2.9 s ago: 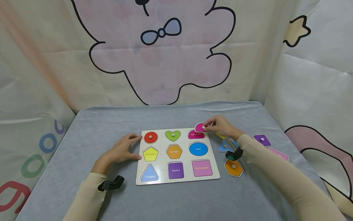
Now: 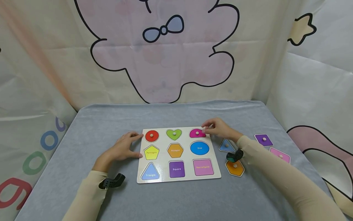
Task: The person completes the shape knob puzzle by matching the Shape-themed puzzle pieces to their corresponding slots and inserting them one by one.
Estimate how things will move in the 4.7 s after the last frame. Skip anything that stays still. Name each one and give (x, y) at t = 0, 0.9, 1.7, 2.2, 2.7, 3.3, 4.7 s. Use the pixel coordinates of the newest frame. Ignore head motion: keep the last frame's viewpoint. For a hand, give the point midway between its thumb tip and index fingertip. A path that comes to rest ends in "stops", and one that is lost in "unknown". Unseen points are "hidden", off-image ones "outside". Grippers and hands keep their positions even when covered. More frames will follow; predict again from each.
yellow pentagon puzzle piece: (224, 132) (224, 132) (223, 132) (223, 132) (223, 131) (221, 129) (207, 128)
right hand: (205, 130) (221, 126) (226, 131) (227, 132) (227, 131) (224, 130) (210, 129)

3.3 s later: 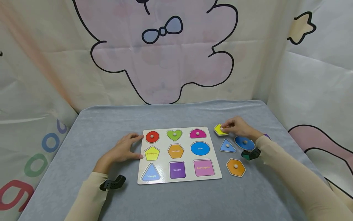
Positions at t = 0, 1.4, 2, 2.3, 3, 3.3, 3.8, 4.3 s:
yellow pentagon puzzle piece: (221, 130) (207, 128) (200, 129) (196, 131) (190, 133) (188, 134) (184, 136) (180, 138)
right hand: (224, 130) (210, 129) (203, 130) (199, 131) (193, 133) (191, 134) (187, 137) (182, 139)

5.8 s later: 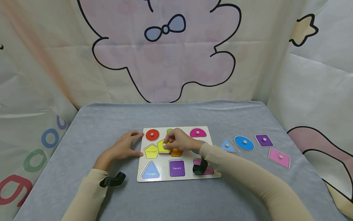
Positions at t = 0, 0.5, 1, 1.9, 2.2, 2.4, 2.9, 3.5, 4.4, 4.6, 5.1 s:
yellow pentagon puzzle piece: (164, 146) (157, 149) (152, 150) stops
right hand: (166, 147) (158, 150) (154, 151) (152, 153) (152, 153) (152, 153) (152, 150) (159, 147) (179, 141) (184, 141) (193, 142)

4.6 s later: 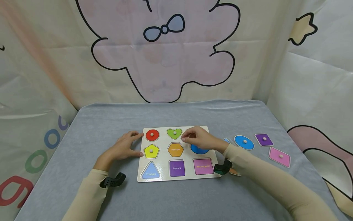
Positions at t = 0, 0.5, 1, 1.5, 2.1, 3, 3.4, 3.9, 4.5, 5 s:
orange hexagon puzzle piece: (234, 171) (234, 171) (234, 171) (234, 171) (234, 171) (235, 166) (234, 165) (231, 160) (226, 154) (217, 147)
right hand: (184, 141) (193, 142) (203, 141) (215, 145) (231, 158) (237, 168) (238, 167) (235, 162) (229, 157) (220, 150)

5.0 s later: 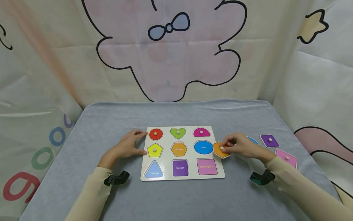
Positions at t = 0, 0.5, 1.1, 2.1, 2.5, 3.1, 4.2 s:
orange hexagon puzzle piece: (222, 149) (215, 145) (207, 141) (194, 141) (189, 141) (184, 144) (179, 147)
right hand: (224, 151) (217, 146) (210, 142) (196, 141) (191, 142) (186, 144) (181, 148)

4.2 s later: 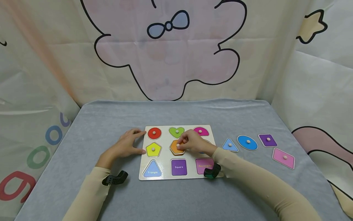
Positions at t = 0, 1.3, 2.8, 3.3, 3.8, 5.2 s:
right hand: (180, 148) (178, 149) (198, 139) (205, 134) (215, 133) (243, 138)

